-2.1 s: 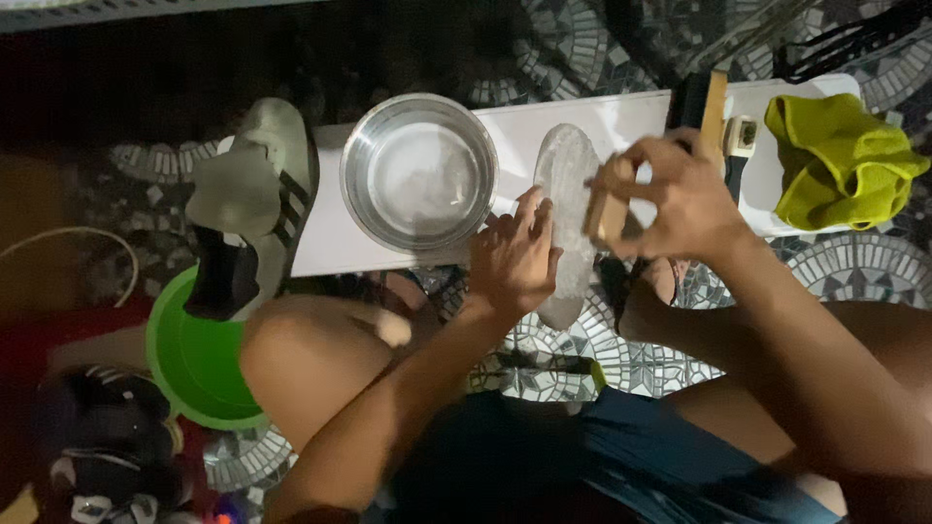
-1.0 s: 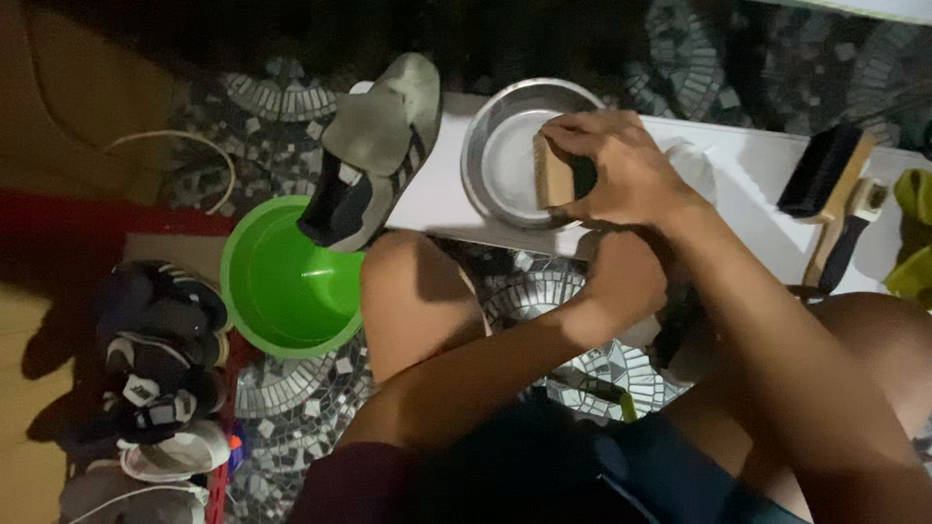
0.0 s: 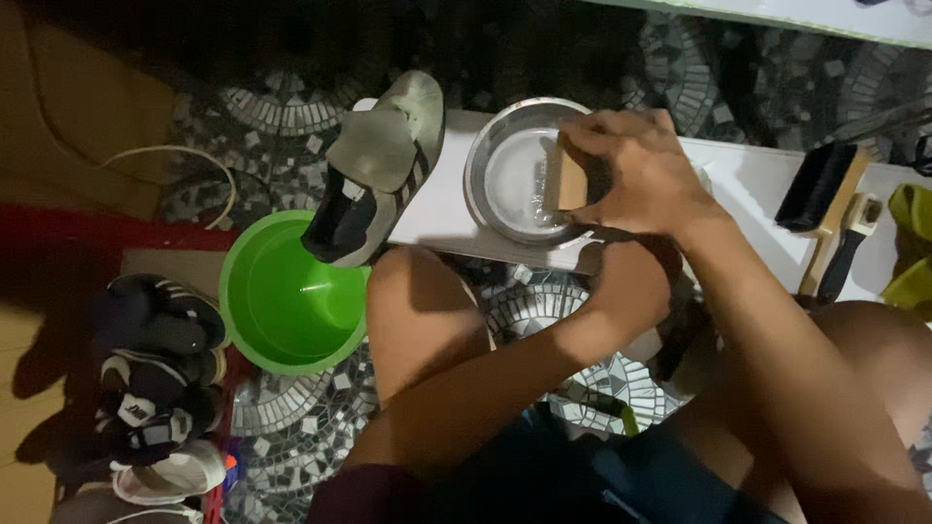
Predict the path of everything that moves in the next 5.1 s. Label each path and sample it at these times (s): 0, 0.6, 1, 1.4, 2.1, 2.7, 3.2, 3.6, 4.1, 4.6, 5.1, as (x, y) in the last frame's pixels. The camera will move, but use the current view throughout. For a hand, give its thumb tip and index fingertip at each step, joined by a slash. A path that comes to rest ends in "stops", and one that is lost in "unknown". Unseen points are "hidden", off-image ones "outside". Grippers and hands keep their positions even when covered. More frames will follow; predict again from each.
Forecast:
small wooden scrub brush: (569, 173) (613, 177) (639, 187) (727, 177) (705, 246) (698, 248) (677, 230) (687, 205) (676, 212) (668, 226) (668, 228)
white shoe insole: (674, 231) (662, 266) (668, 264) (673, 260) (666, 260) (661, 262) (659, 270) (667, 265) (664, 266) stops
left hand: (661, 285)/(641, 289) (660, 283)/(650, 289) (652, 293)/(657, 285) (640, 297)/(658, 238) (654, 294)/(656, 230) (648, 280)/(653, 232) (634, 274)/(655, 229) (637, 278)/(651, 205) (641, 276)/(657, 199) (638, 276)/(651, 197) (628, 277)/(635, 202)
right hand: (569, 221)/(558, 134) (614, 226)/(612, 133) (639, 232)/(649, 142) (711, 221)/(754, 131) (697, 283)/(696, 215) (683, 280)/(694, 226) (661, 260)/(677, 203) (666, 241)/(685, 187) (655, 242)/(674, 186) (649, 258)/(667, 199) (644, 249)/(672, 189)

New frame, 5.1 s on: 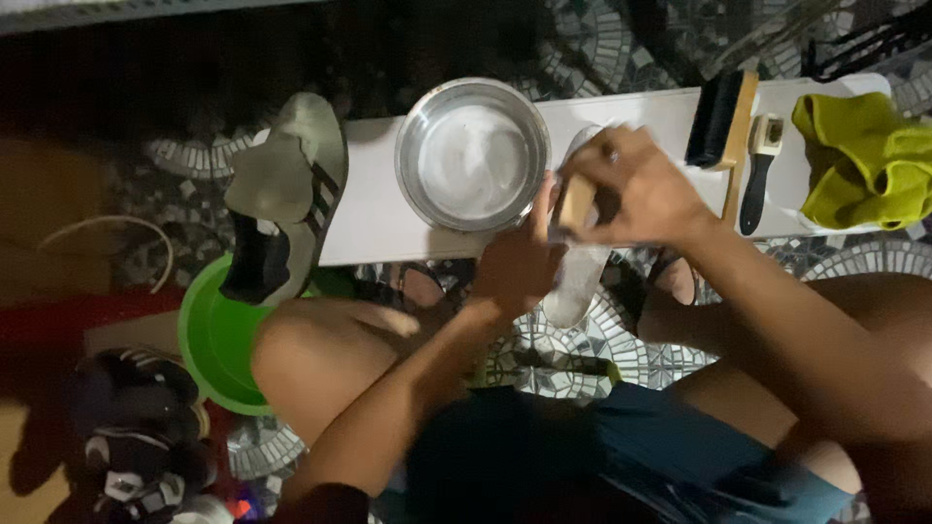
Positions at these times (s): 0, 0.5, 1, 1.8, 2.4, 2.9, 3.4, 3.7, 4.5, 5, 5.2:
small wooden scrub brush: (577, 199) (588, 182) (590, 165) (588, 172) (587, 199) (597, 185) (610, 164) (605, 170) (590, 185) (585, 196) (588, 200)
right hand: (559, 224)/(572, 160) (573, 214)/(585, 148) (575, 206)/(580, 143) (574, 208)/(586, 146) (581, 228)/(588, 173) (588, 216)/(595, 158) (595, 200)/(609, 155) (592, 210)/(605, 156) (575, 220)/(583, 170) (573, 230)/(577, 177) (583, 226)/(584, 177)

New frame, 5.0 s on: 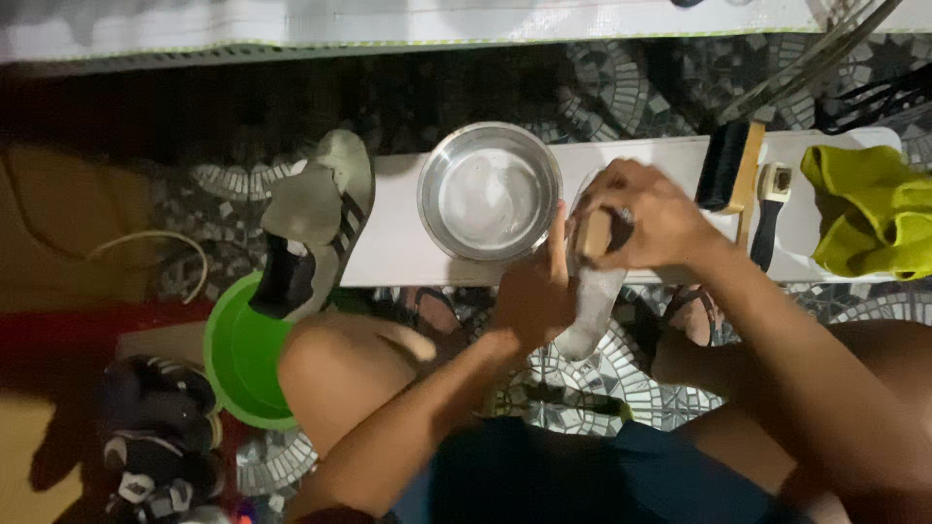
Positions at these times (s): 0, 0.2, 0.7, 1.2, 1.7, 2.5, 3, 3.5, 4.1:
small wooden scrub brush: (593, 230) (596, 233) (627, 211) (635, 232) (633, 254) (670, 194) (661, 193) (652, 198) (651, 199)
white shoe insole: (594, 271) (594, 273) (596, 262) (596, 265) (598, 266) (604, 259) (611, 234) (614, 230) (603, 223)
left hand: (570, 281)/(555, 207) (579, 278)/(561, 205) (573, 275)/(574, 197) (564, 275)/(578, 200) (567, 270)/(589, 206) (601, 301)/(603, 209) (616, 282)/(613, 195) (616, 273)/(615, 186) (604, 285)/(617, 196)
right hand: (581, 262)/(585, 212) (591, 258)/(592, 212) (614, 253)/(628, 205) (620, 274)/(635, 221) (625, 289)/(631, 232) (661, 229)/(679, 173) (649, 234)/(657, 180) (652, 244)/(642, 188) (647, 239)/(651, 190)

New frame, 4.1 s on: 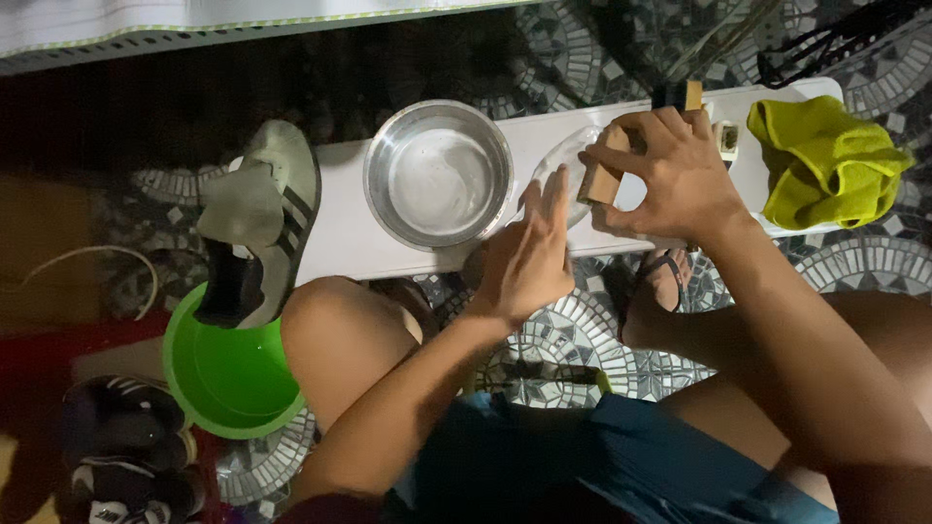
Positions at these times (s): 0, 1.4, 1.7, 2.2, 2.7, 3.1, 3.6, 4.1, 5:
small wooden scrub brush: (601, 169) (572, 195) (575, 188) (590, 178) (611, 175) (622, 185) (573, 195) (573, 168) (567, 191)
left hand: (559, 260)/(565, 168) (540, 297)/(541, 233) (535, 292)/(543, 235) (552, 284)/(552, 234) (566, 297)/(548, 233) (548, 301)/(545, 232) (540, 266)/(526, 233) (545, 269)/(535, 241) (549, 269)/(534, 233)
right hand: (600, 210)/(601, 159) (570, 229)/(566, 178) (566, 221)/(575, 176) (578, 215)/(590, 164) (606, 217)/(618, 143) (607, 223)/(637, 160) (571, 227)/(577, 168) (561, 205)/(576, 155) (562, 229)/(574, 177)

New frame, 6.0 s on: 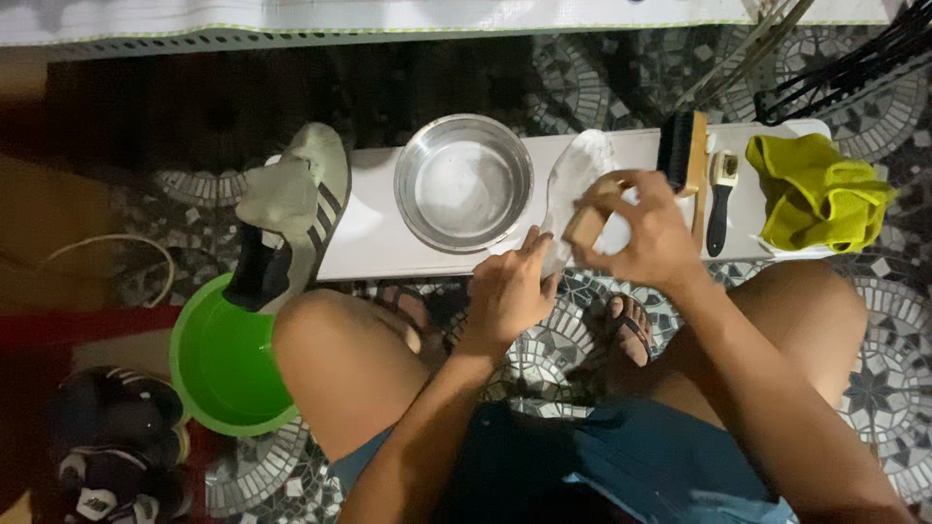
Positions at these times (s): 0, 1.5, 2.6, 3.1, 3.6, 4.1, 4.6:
small wooden scrub brush: (590, 218) (647, 168) (590, 223) (582, 227) (584, 216) (673, 179) (708, 152)
right hand: (582, 247)/(589, 201) (629, 196)/(665, 149) (582, 249)/(587, 208) (578, 254)/(579, 213) (574, 244)/(580, 202) (647, 221)/(674, 152) (682, 202)/(707, 129)

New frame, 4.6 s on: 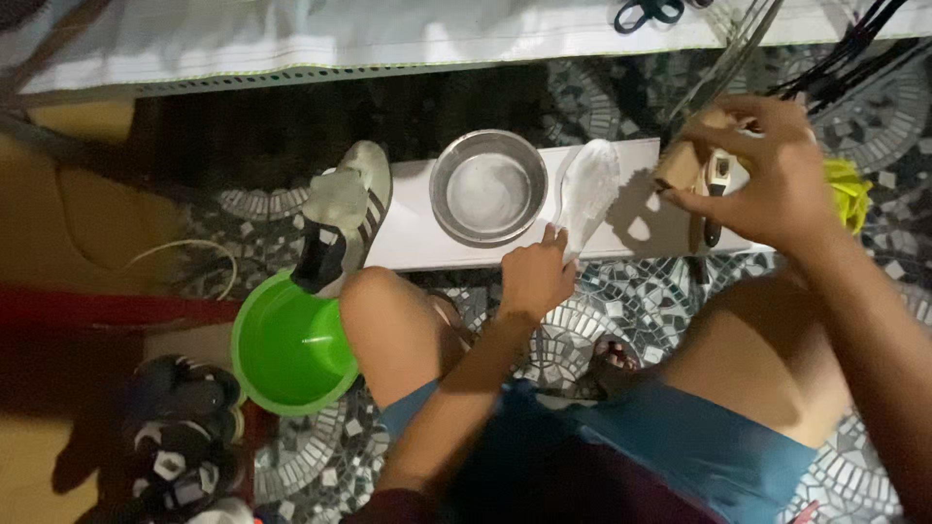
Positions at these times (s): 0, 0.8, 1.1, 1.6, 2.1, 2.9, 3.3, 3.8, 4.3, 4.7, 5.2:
small wooden scrub brush: (687, 156) (636, 185) (601, 189) (584, 179) (576, 198) (581, 183) (569, 209) (575, 199) (587, 177) (575, 184) (573, 184)
white shoe insole: (577, 214) (583, 217) (572, 217) (569, 220) (556, 227) (558, 222) (554, 228) (560, 228) stops
left hand: (573, 266)/(560, 236) (593, 270)/(578, 241) (566, 270)/(563, 251) (572, 265)/(571, 221) (551, 261)/(553, 243) (561, 280)/(554, 238) stops
right hand: (670, 196)/(685, 138) (632, 210)/(637, 164) (604, 214)/(605, 171) (585, 208)/(583, 166) (581, 229)/(566, 189) (581, 221)/(572, 181) (578, 236)/(564, 197) (578, 223)/(574, 180) (579, 201)/(590, 161) (567, 203)/(580, 167) (567, 196)/(586, 172)

